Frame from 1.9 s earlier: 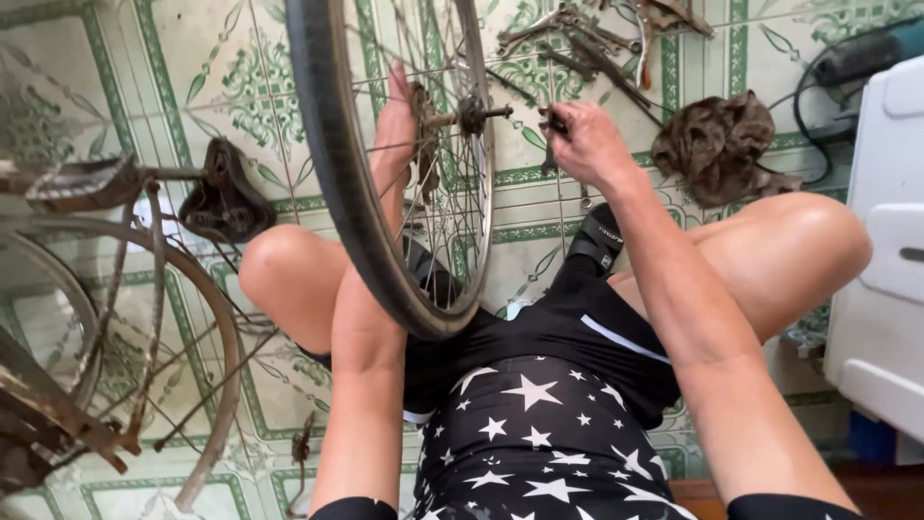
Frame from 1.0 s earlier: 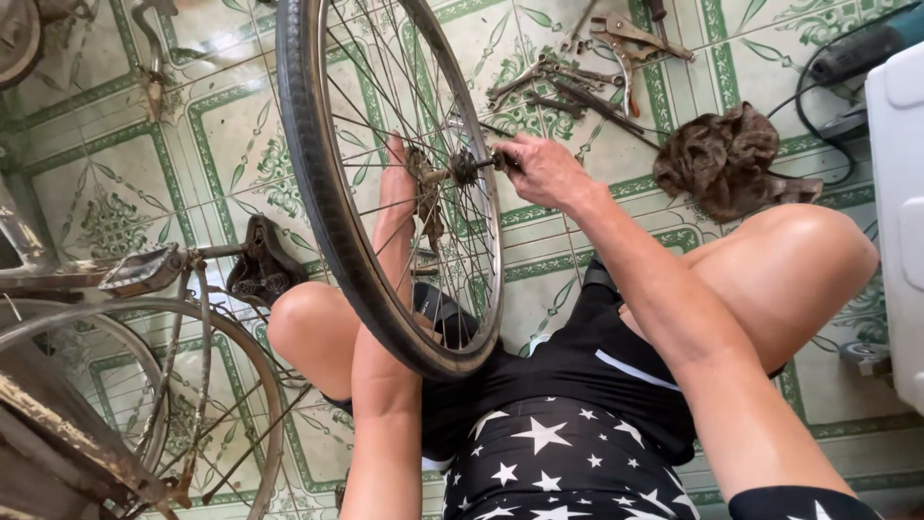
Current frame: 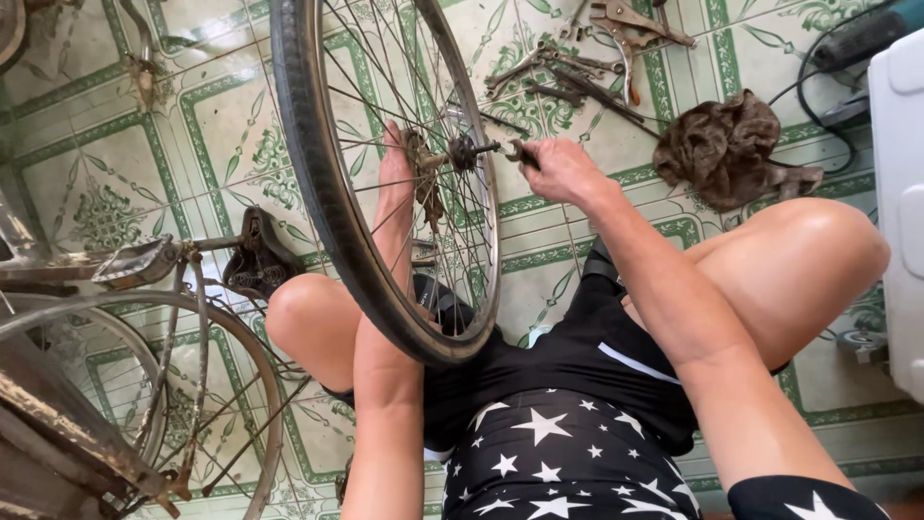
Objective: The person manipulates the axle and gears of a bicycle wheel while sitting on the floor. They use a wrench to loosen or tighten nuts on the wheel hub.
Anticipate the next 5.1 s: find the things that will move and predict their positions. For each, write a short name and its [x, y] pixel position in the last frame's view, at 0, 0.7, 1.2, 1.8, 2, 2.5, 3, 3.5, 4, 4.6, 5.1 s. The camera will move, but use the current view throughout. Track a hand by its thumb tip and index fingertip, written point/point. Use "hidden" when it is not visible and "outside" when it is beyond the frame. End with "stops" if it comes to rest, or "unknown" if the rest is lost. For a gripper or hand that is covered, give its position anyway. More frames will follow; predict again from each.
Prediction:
metal combination wrench: [524, 155] [514, 138] [514, 147] [522, 143] [517, 135] [523, 127] [510, 145] [513, 155] [518, 145] [512, 158] [521, 194]
right hand: [521, 166]/[519, 158] [511, 146]/[495, 124] [515, 158]/[501, 150] [526, 153]/[513, 134] [520, 143]/[505, 122] [522, 140]/[497, 122] [510, 150]/[492, 134] [517, 163]/[501, 153] [523, 153]/[505, 132] [509, 169]/[495, 152] [506, 182]/[500, 174]

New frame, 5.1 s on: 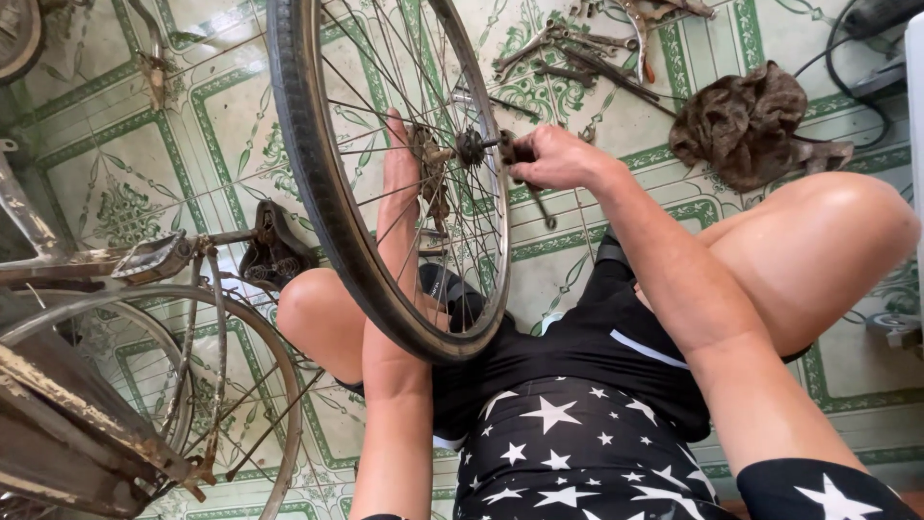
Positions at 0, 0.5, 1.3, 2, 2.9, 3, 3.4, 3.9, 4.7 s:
metal combination wrench: [528, 182] [522, 136] [519, 147] [528, 142] [534, 183] [518, 151] [529, 193] [535, 139] [515, 133]
left hand: [385, 118]/[415, 132] [388, 118]/[409, 118] [389, 114]/[429, 135] [385, 114]/[426, 143] [383, 118]/[428, 140] [384, 118]/[428, 142] [386, 117]/[428, 142] [393, 112]/[426, 123] [385, 115]/[429, 143]
right hand: [512, 171]/[507, 162] [524, 147]/[512, 128] [517, 161]/[513, 152] [531, 153]/[521, 141] [521, 170]/[511, 152] [518, 158]/[506, 143] [514, 179]/[504, 163] [531, 153]/[524, 138] [519, 142]/[499, 120]

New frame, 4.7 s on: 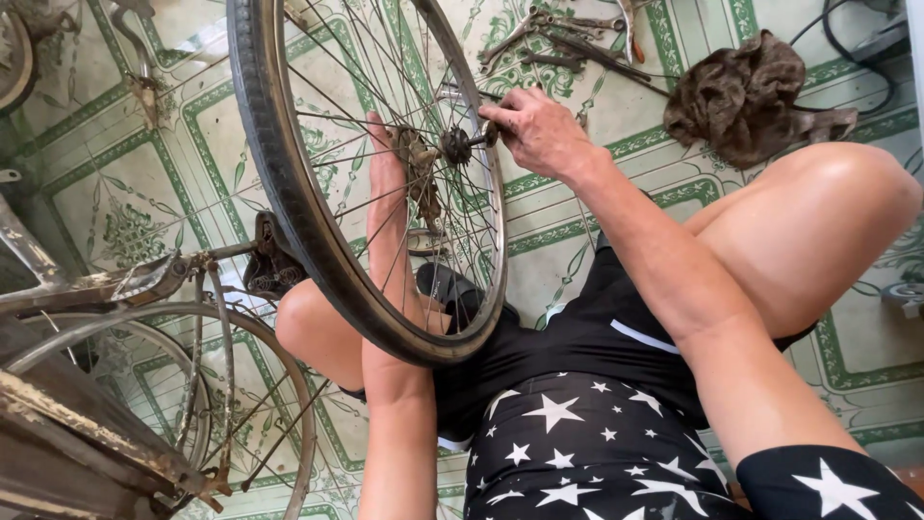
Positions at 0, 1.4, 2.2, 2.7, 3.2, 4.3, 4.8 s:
metal combination wrench: [500, 123] [503, 131] [519, 170] [517, 184] [508, 122] [513, 146] [522, 132]
left hand: [364, 118]/[414, 142] [365, 124]/[408, 143] [365, 127]/[408, 144] [364, 125]/[408, 142] [367, 119]/[409, 138] [372, 122]/[386, 119] [369, 118]/[402, 133]
right hand: [505, 132]/[482, 111] [507, 137]/[490, 120] [508, 162]/[498, 146] [498, 172]/[489, 161] [511, 128]/[495, 109] [511, 161]/[498, 145] [520, 142]/[511, 128]

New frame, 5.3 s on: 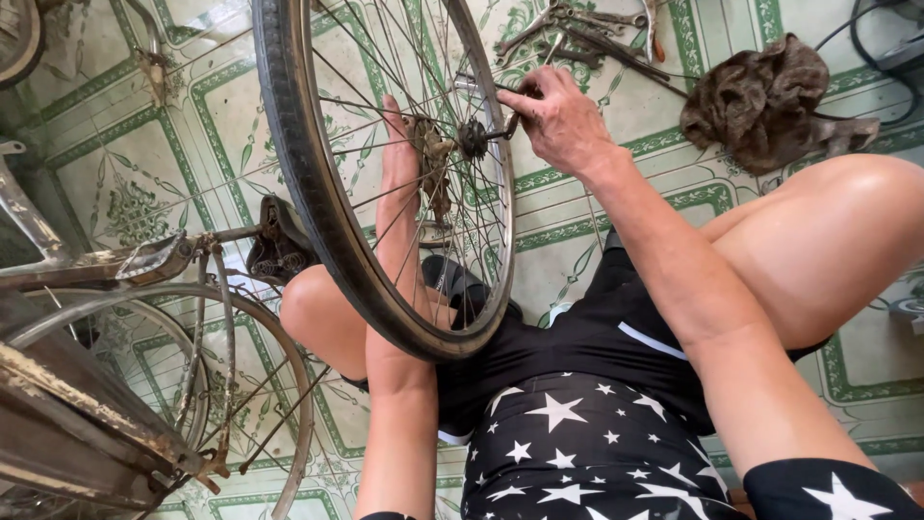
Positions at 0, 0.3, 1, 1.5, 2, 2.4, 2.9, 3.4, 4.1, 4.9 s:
metal combination wrench: [528, 95] [518, 120] [535, 169] [543, 117] [530, 127] [529, 127] [528, 193] [542, 171] [524, 127] [525, 134]
left hand: [385, 109]/[397, 101] [386, 106]/[407, 104] [384, 106]/[420, 115] [384, 110]/[406, 112] [393, 112]/[420, 125] [390, 107]/[429, 124] [388, 107]/[410, 114] [386, 109]/[428, 133] stops
right hand: [527, 115]/[499, 97] [524, 128]/[502, 111] [518, 166]/[507, 152] [533, 127]/[524, 114] [519, 138]/[509, 125] [518, 140]/[512, 129] [514, 164]/[510, 162] [525, 154]/[520, 152] [519, 134]/[511, 119] [525, 146]/[509, 129]

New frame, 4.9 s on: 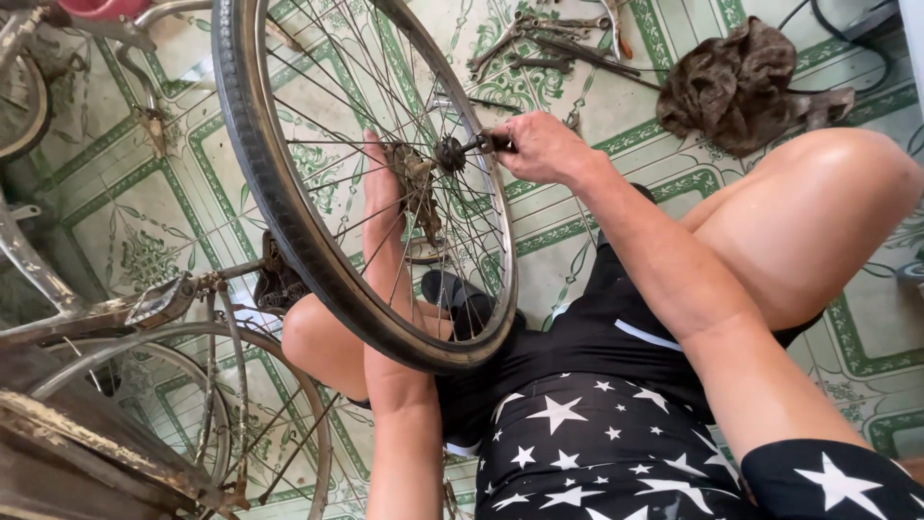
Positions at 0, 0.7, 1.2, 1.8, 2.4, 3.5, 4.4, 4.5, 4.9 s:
bicycle wheel with black tire: [390, 170] [389, 167] [387, 170] [391, 170] [397, 170] [396, 164] [404, 167] [402, 169] [433, 156]
metal combination wrench: [498, 143] [514, 190] [524, 190] [495, 129] [510, 152] [501, 121] [488, 106] [489, 130] [521, 146]
left hand: [364, 132]/[408, 156] [363, 131]/[410, 155] [357, 138]/[398, 145] [363, 132]/[409, 150] [368, 132]/[414, 148] [365, 129]/[402, 135] [373, 135]/[391, 131] [376, 135]/[391, 128] [408, 120]/[411, 115]
right hand: [500, 154]/[483, 141] [495, 171]/[494, 161] [507, 180]/[505, 179] [493, 134]/[482, 120] [500, 156]/[486, 140] [500, 128]/[482, 113] [489, 123]/[470, 111] [488, 133]/[474, 121] [512, 158]/[508, 138]

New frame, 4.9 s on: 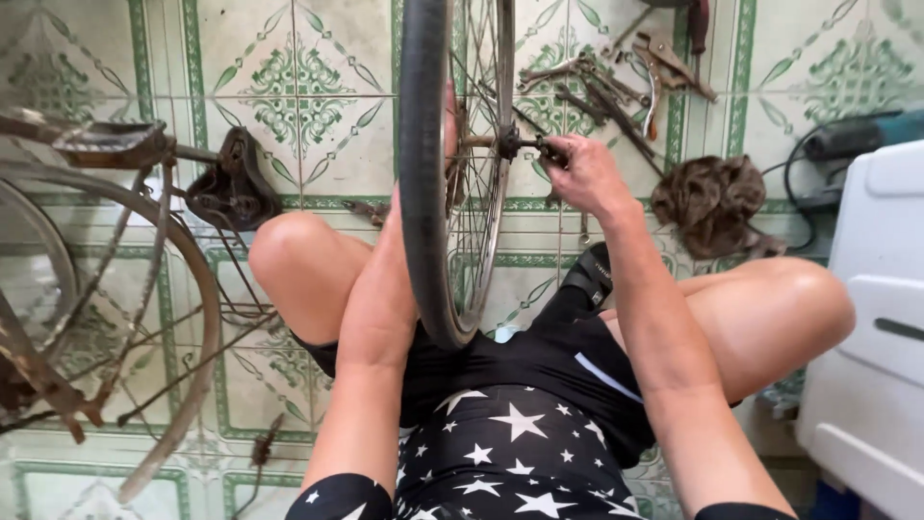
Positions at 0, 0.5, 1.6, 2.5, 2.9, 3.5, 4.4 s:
bicycle wheel with black tire: [456, 144] [445, 154] [439, 154] [432, 151] stops
metal combination wrench: [553, 153] [571, 178] [537, 142] [535, 216] [543, 148] [538, 176] [538, 213]
left hand: [443, 103]/[443, 99] [424, 110]/[440, 123] [414, 109]/[405, 113] [412, 113]/[417, 105] [411, 114]/[414, 104] [411, 112]/[417, 111] [413, 111]/[426, 115]
right hand: [542, 162]/[541, 143] [549, 164]/[550, 147] [527, 153]/[522, 139] [524, 182]/[522, 184] [534, 154]/[531, 141] [528, 166]/[523, 151] [525, 188]/[522, 185]

